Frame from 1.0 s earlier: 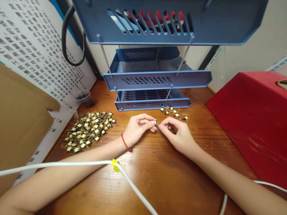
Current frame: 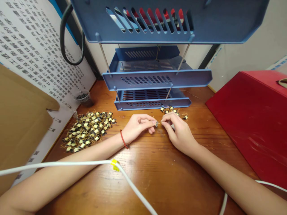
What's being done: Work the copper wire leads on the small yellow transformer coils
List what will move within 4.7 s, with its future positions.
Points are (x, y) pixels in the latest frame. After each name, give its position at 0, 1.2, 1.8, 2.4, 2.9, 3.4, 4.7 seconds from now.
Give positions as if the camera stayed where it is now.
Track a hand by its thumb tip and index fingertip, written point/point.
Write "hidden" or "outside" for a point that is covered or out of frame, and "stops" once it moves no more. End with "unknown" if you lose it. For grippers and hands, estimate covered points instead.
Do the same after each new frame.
small yellow transformer coil: (157, 124) (157, 130) (157, 129) (157, 128) (157, 132) (158, 132) (159, 125)
left hand: (159, 123)/(157, 124) (159, 133)/(164, 130) (160, 133)/(164, 130) (159, 130)/(162, 131) (158, 131)/(161, 135) (159, 131)/(161, 135) (157, 120)/(156, 110)
right hand: (164, 122)/(163, 125) (161, 126)/(158, 130) (160, 126)/(158, 129) (161, 123)/(162, 126) (159, 125)/(161, 130) (160, 125)/(160, 130) (162, 123)/(162, 125)

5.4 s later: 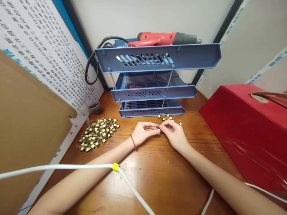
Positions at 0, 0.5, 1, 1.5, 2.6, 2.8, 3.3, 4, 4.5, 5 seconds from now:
small yellow transformer coil: (158, 127) (157, 129) (155, 131) stops
left hand: (162, 132)/(161, 127) (160, 132)/(160, 131) (156, 132)/(157, 132) (156, 132)/(155, 134) stops
right hand: (158, 125)/(160, 128) (158, 124)/(155, 123) (154, 131)/(151, 125) stops

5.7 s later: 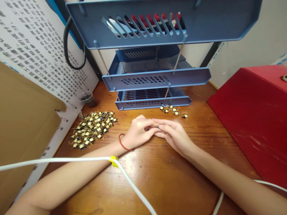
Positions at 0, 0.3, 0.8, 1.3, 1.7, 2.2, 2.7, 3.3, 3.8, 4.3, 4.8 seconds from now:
left hand: (160, 127)/(159, 130) (159, 127)/(160, 130) (159, 127)/(159, 130) (159, 127)/(159, 130) (160, 127)/(160, 130) (160, 127)/(160, 130) (159, 127)/(158, 130) (160, 128)/(160, 130) (160, 127)/(159, 128) (159, 125)/(156, 123) (159, 121)/(158, 115)
right hand: (158, 126)/(153, 121) (158, 127)/(153, 121) (158, 126)/(153, 121) (158, 125)/(154, 120) (158, 126)/(153, 120) (159, 126)/(154, 121) (158, 125)/(153, 120) (159, 127)/(155, 121) (159, 124)/(154, 118) (155, 126)/(160, 123) (160, 120)/(157, 120)

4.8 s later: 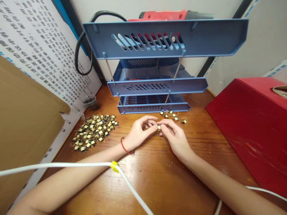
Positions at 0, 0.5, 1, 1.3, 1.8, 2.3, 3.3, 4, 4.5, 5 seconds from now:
left hand: (159, 126)/(159, 120) (162, 130)/(161, 127) (164, 129)/(163, 132) (164, 130)/(162, 132) (160, 132)/(160, 137) (161, 131)/(160, 136) (162, 133)/(163, 133) (163, 129)/(161, 133) (157, 120)/(158, 126) (159, 125)/(157, 128)

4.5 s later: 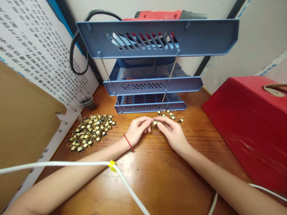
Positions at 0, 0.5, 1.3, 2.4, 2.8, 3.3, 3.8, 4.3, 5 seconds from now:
left hand: (153, 119)/(155, 125) (156, 124)/(154, 127) (155, 122)/(153, 126) (153, 120)/(152, 126) (155, 123)/(153, 129) (159, 127)/(153, 127) (155, 126)/(153, 123) (157, 128)/(153, 123) (156, 130)/(152, 124)
right hand: (157, 123)/(154, 120) (157, 124)/(156, 119) (157, 123)/(156, 119) (157, 124)/(156, 121) (156, 126)/(156, 122) (156, 129)/(156, 129) (157, 123)/(156, 121) (154, 126)/(154, 126) (156, 125)/(157, 128)

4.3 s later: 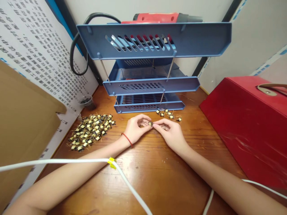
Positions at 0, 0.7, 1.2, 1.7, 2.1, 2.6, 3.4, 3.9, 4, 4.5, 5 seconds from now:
small yellow transformer coil: (150, 124) (152, 124) (151, 124) (151, 125) (152, 126) (152, 125) (152, 126) (151, 124) (150, 124) (121, 113) hidden
left hand: (155, 126)/(152, 122) (154, 128)/(151, 123) (154, 129)/(150, 123) (155, 129)/(152, 124) (155, 130)/(152, 125) (155, 130)/(151, 124) (154, 130)/(151, 124) (154, 128)/(150, 123) (153, 128)/(149, 122) (121, 118)/(124, 117) (125, 110)/(127, 106)
right hand: (153, 125)/(153, 125) (154, 124)/(155, 127) (160, 118)/(160, 121) (154, 125)/(155, 126) (155, 124)/(156, 126) (157, 121)/(158, 124) (153, 125)/(155, 128) (155, 123)/(155, 126) (156, 121)/(157, 125) (156, 121)/(157, 126) (152, 128)/(154, 133)

